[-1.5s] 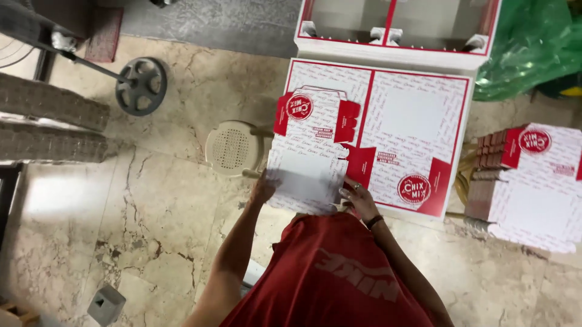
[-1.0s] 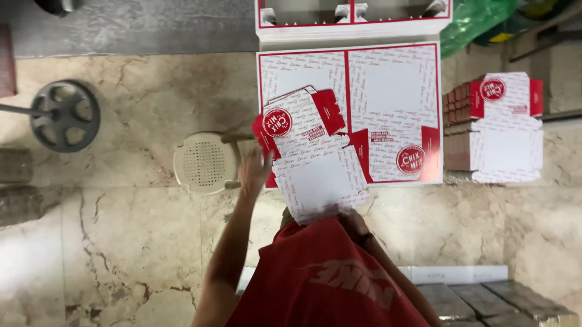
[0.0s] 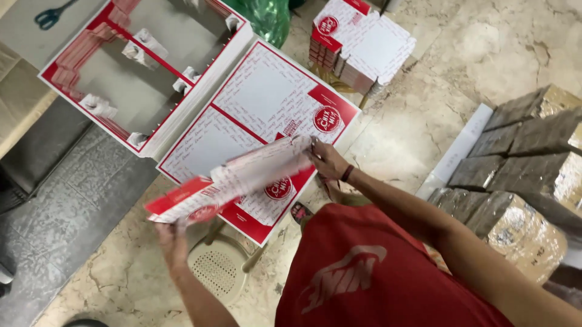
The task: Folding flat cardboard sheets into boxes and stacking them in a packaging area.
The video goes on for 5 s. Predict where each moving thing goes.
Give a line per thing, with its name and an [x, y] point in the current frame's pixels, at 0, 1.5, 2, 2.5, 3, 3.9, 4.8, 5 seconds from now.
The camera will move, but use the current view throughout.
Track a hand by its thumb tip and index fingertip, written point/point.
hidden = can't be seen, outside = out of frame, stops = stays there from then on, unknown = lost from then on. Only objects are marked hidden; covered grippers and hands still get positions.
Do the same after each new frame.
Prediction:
red and white die-cut box blanks: [235, 180] [363, 31] [362, 36] [365, 31] stops
large printed cardboard sheets: [258, 138] [258, 138] [258, 138] [258, 138] [258, 138] [253, 134] [258, 132] [267, 145]
left hand: [185, 218]/[171, 215] [322, 28]/[301, 18] [326, 35]/[307, 43] [333, 17]/[321, 10] [232, 207]/[223, 220] [281, 195]/[261, 183] [246, 232]/[233, 235] [258, 246]/[245, 248]
right hand: [305, 155]/[305, 153] [393, 74]/[399, 87] [387, 66]/[394, 71] [395, 59]/[400, 66] [346, 107]/[348, 105] [346, 104]/[350, 101] [345, 111]/[348, 121] [350, 119]/[357, 130]

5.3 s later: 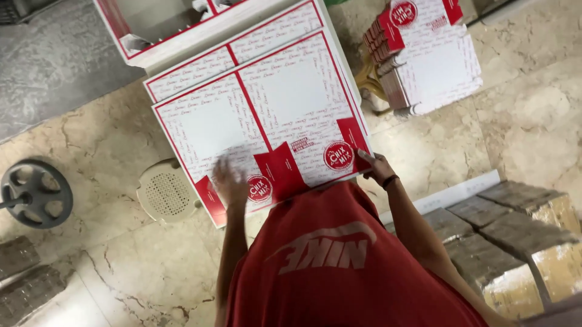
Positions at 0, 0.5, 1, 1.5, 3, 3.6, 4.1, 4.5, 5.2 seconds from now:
large printed cardboard sheets: [263, 130] [271, 127] [269, 122] [264, 124] [256, 118] [259, 132] [262, 130] [265, 128] [258, 127]
left hand: [245, 168]/[228, 158] [346, 144]/[324, 104] [329, 128]/[318, 99] [321, 112]/[305, 76] [281, 148]/[283, 115] [289, 145]/[291, 108] [276, 179]/[258, 142] [278, 176]/[263, 142] [255, 176]/[258, 142]
right hand: [358, 150]/[359, 158] [352, 156]/[358, 162] [358, 122]/[355, 127] [352, 103]/[348, 121] [306, 174]/[297, 172] [299, 190]/[301, 170] [279, 190]/[285, 186] [280, 190]/[287, 189] [283, 189]/[281, 194]

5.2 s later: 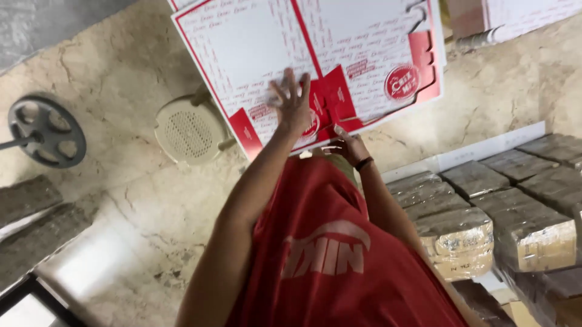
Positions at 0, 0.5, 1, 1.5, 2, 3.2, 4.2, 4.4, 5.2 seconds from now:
large printed cardboard sheets: [311, 50] [313, 62] [313, 65] [300, 61] [309, 53] [284, 47] [299, 49] [302, 50] [315, 40]
left hand: [298, 115]/[305, 72] [294, 108]/[300, 64] [263, 126]/[275, 87] [258, 118]/[252, 83] [231, 115]/[246, 120] [213, 111]/[227, 117] [240, 143]/[252, 141] [237, 143]/[238, 137] [287, 87]/[299, 40]
right hand: [333, 130]/[329, 137] [295, 151]/[292, 157] [261, 158]/[259, 168] [260, 161]/[256, 163] [257, 142]/[273, 153] [209, 112]/[239, 118] [318, 112]/[343, 103] [316, 119]/[341, 111] [326, 95]/[339, 99]

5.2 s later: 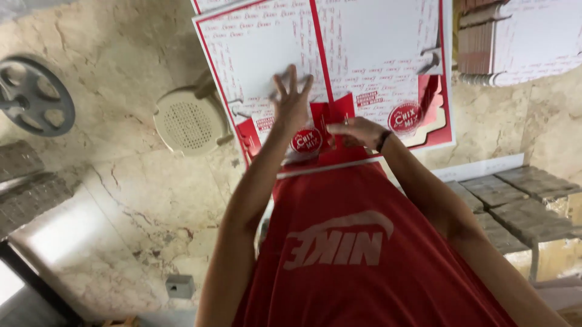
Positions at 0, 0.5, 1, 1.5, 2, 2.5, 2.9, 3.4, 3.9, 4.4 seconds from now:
large printed cardboard sheets: [326, 77] [325, 75] [325, 75] [324, 76] [325, 71] [326, 69] [327, 69] [328, 75] [328, 77] [325, 91]
left hand: [293, 112]/[310, 73] [298, 99]/[290, 56] [297, 98]/[289, 57] [328, 95]/[323, 98] [334, 92]/[334, 103] [332, 99]/[341, 106] [335, 101]/[346, 104] [338, 89]/[337, 100] [338, 94]/[347, 99] [345, 97]/[347, 101]
right hand: [328, 131]/[340, 135] [335, 102]/[331, 120] [339, 102]/[335, 123] [340, 118]/[342, 120] [340, 91]/[352, 100] [343, 99]/[355, 101] [336, 94]/[352, 100] [339, 71]/[349, 88] [331, 82]/[344, 85] [339, 89]/[346, 93]

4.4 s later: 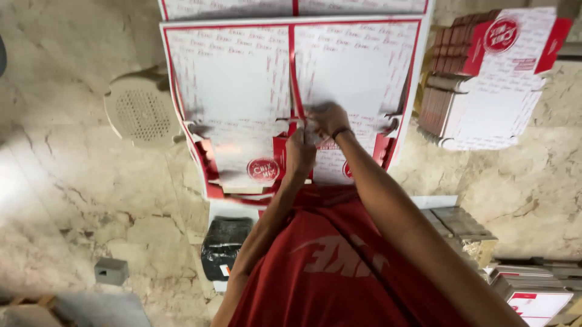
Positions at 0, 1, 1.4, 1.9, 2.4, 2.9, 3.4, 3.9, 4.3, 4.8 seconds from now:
large printed cardboard sheets: [297, 111] [290, 112] [285, 115] [290, 111] [287, 97] [297, 99] [284, 118] [249, 142] [241, 131] [287, 138]
left hand: [313, 128]/[315, 131] [298, 173]/[301, 172] [300, 167]/[301, 158] [281, 190]/[279, 173] [235, 191]/[239, 177] [282, 41]/[279, 3] [226, 60]/[218, 39] [168, 138]/[168, 123] [169, 166]/[172, 153] [245, 193]/[242, 183]
right hand: [312, 109]/[319, 114] [304, 114]/[316, 118] [333, 93]/[335, 88] [546, 36]/[548, 38] [425, 167]/[438, 167] [289, 172]/[277, 171] [286, 183]/[293, 177] [306, 174]/[319, 163] [345, 215]/[318, 207] [336, 204]/[342, 195]

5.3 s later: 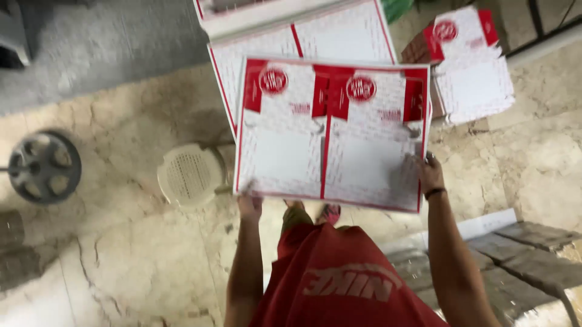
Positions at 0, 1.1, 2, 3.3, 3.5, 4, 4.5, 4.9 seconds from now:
large printed cardboard sheets: [329, 133] [309, 91] [310, 89] [309, 90] [308, 87] stops
left hand: [248, 182]/[248, 180] [261, 178]/[258, 177] [264, 174]/[254, 175] [249, 170]/[234, 165] [302, 135]/[282, 121] [391, 112]/[386, 73] [385, 115]/[390, 76] [386, 117]/[390, 77]
right hand: [411, 154]/[416, 145] [396, 87]/[399, 86] [416, 39]/[386, 52] [410, 131]/[406, 134] [411, 122]/[409, 119] stops

